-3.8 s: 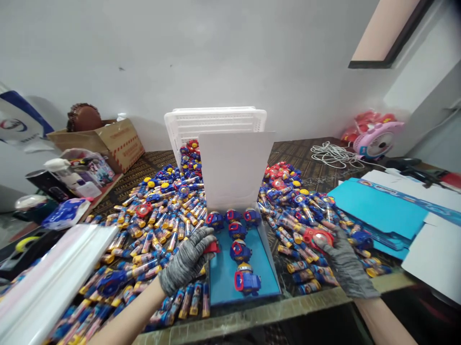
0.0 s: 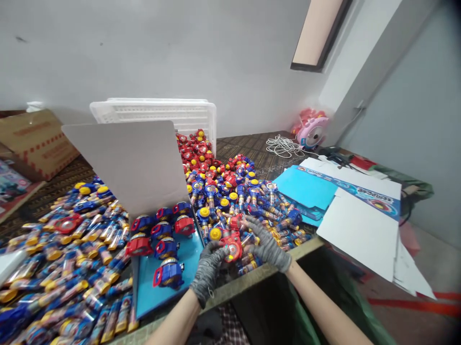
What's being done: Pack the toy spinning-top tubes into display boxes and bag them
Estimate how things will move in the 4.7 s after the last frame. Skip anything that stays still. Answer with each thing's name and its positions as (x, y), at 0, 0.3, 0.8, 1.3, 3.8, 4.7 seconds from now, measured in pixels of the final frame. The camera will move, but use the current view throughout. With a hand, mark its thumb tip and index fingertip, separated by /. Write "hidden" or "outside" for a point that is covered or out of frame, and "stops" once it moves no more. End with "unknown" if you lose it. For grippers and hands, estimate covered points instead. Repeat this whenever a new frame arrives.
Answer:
red spinning-top tube: (232, 249) (235, 242) (236, 241) (236, 241) (233, 233) (234, 267)
left hand: (230, 247)/(224, 244) (236, 258)/(229, 251) (241, 277)/(237, 253) (247, 268)/(247, 260) (235, 245)/(227, 232) (233, 245)/(235, 254)
right hand: (242, 255)/(239, 227) (248, 244)/(245, 237) (263, 247)/(258, 237) (255, 257)/(250, 245) (248, 239)/(240, 233) (248, 276)/(248, 262)

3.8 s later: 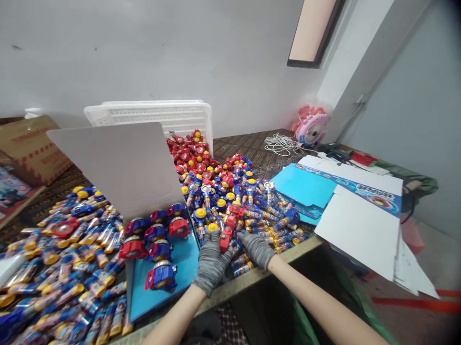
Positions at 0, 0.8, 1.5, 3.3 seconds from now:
red spinning-top tube: (228, 234) (226, 268) (231, 223) (219, 261)
left hand: (230, 245)/(222, 232) (225, 246)/(228, 254) (231, 219)/(229, 214) unknown
right hand: (244, 239)/(236, 233) (240, 277)/(241, 263) (259, 229)/(256, 236) (233, 269)/(232, 260)

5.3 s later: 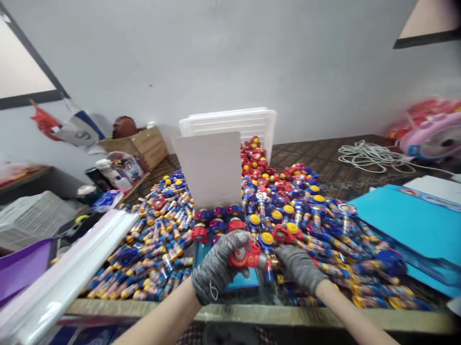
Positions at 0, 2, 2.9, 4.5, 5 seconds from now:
red spinning-top tube: (247, 255) (184, 301) (185, 255) (198, 252) (198, 252)
red spinning-top tube: (284, 235) (284, 235) hidden (237, 243) (240, 246)
red spinning-top tube: (157, 204) (157, 204) (157, 204) hidden (169, 259)
right hand: (276, 255)/(273, 250) (205, 313)/(209, 319) unknown

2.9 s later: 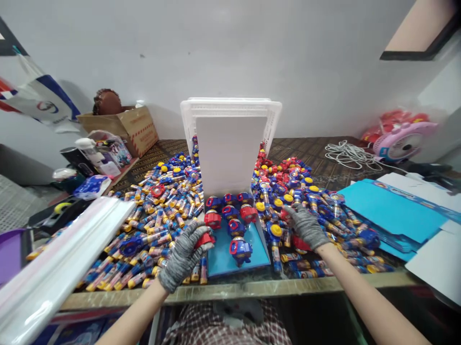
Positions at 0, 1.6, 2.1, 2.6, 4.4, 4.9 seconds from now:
blue display box with lid: (234, 237) (234, 237) (234, 237) (234, 237) (244, 239) (237, 236)
red spinning-top tube: (205, 241) (213, 237) (213, 237) (213, 237) hidden hidden
red spinning-top tube: (158, 191) hidden (186, 243) (215, 275) hidden (217, 266)
red spinning-top tube: (301, 243) (301, 243) (300, 241) (328, 228) hidden (267, 262)

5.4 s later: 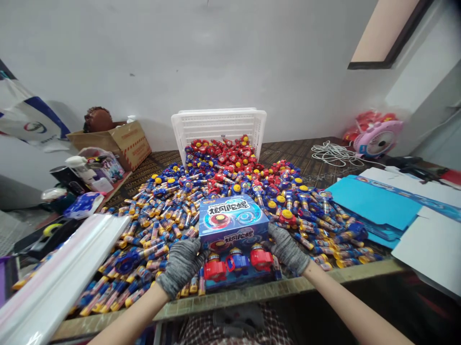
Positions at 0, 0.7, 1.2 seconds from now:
left hand: (206, 248)/(200, 253) (204, 251)/(200, 255) (202, 218)/(199, 216)
right hand: (263, 237)/(258, 226) (264, 242)/(260, 233) (274, 230)/(264, 216)

